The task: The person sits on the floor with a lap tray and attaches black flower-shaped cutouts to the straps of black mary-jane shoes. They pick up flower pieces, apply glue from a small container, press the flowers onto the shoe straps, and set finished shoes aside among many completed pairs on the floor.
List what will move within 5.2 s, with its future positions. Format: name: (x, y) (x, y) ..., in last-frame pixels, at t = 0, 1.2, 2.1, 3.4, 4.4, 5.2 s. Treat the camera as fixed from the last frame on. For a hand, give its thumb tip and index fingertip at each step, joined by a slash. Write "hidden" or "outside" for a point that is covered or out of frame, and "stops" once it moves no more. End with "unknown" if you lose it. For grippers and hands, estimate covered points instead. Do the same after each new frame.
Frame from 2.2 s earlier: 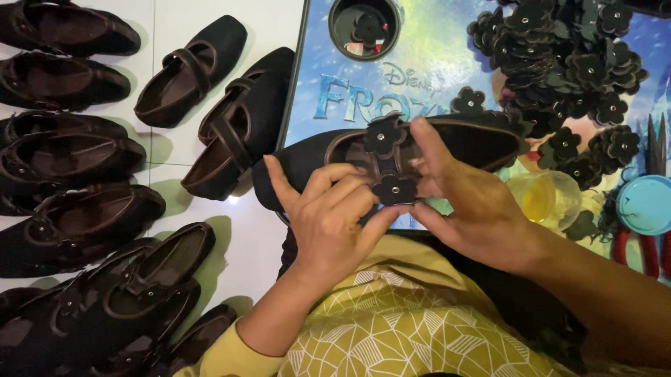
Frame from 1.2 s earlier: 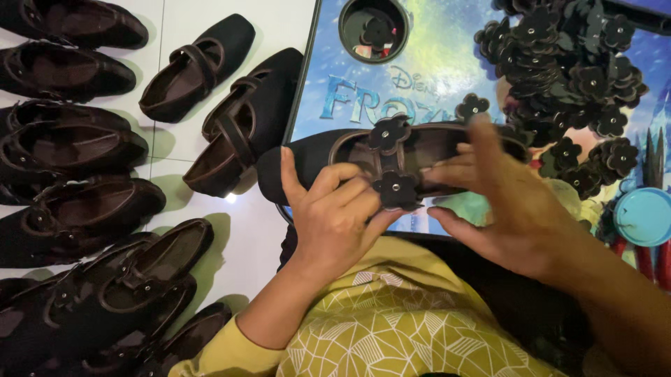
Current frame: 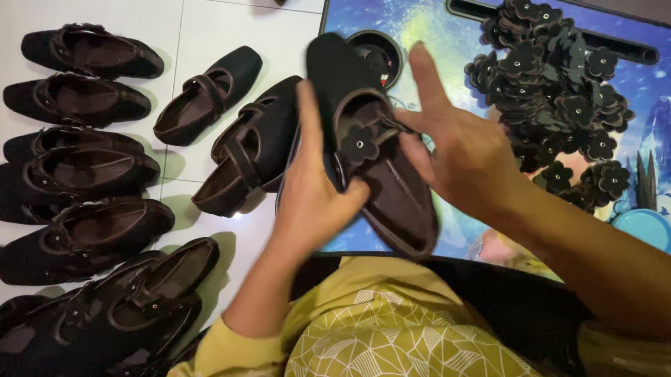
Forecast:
black mary-jane shoe with flowers: (367, 147) (345, 151) (379, 136) (381, 154) (87, 86) (102, 119)
plain black mary-jane shoe: (208, 96) (208, 96) (208, 96) (208, 96) (208, 96) (210, 80)
left hand: (363, 184)/(299, 84) (312, 185)/(291, 127) (342, 177)/(286, 120) (370, 168)/(328, 116) (77, 85)/(53, 87) (210, 99)/(199, 100)
right hand: (402, 142)/(425, 53) (405, 207)/(473, 68) (391, 244)/(514, 172) (433, 247)/(544, 191) (428, 221)/(512, 185) (427, 255)/(524, 241)

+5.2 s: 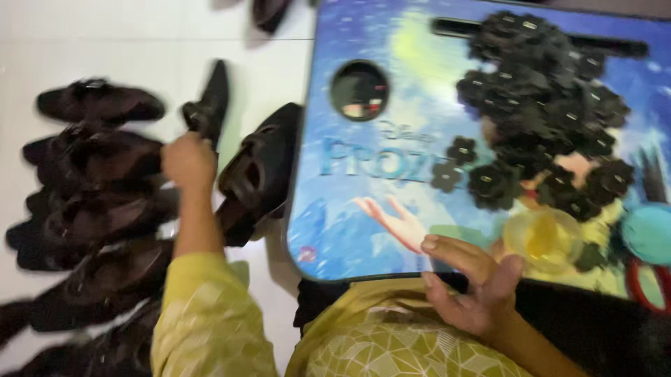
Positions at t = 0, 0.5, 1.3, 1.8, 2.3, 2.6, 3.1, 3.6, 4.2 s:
plain black mary-jane shoe: (208, 117) (254, 38) (393, 118) stops
black flower cutout: (446, 176) (446, 176) (446, 176) (442, 180) (446, 220) (444, 225) (434, 231) (450, 244) (492, 276)
left hand: (209, 135)/(199, 137) (265, 108)/(252, 106) (435, 193)/(434, 176) (432, 203)/(434, 184) (424, 205)/(423, 215) (415, 214)/(422, 216) (423, 239)/(418, 208) (431, 247)/(433, 221) (463, 286)/(478, 248)
right hand: (431, 271)/(521, 256) (489, 308)/(521, 276) (510, 277)/(542, 257) (506, 281)/(539, 261) (495, 279)/(523, 254) (483, 280)/(515, 249) (503, 307)/(530, 273) (492, 323)/(521, 288) (518, 298)/(507, 277)

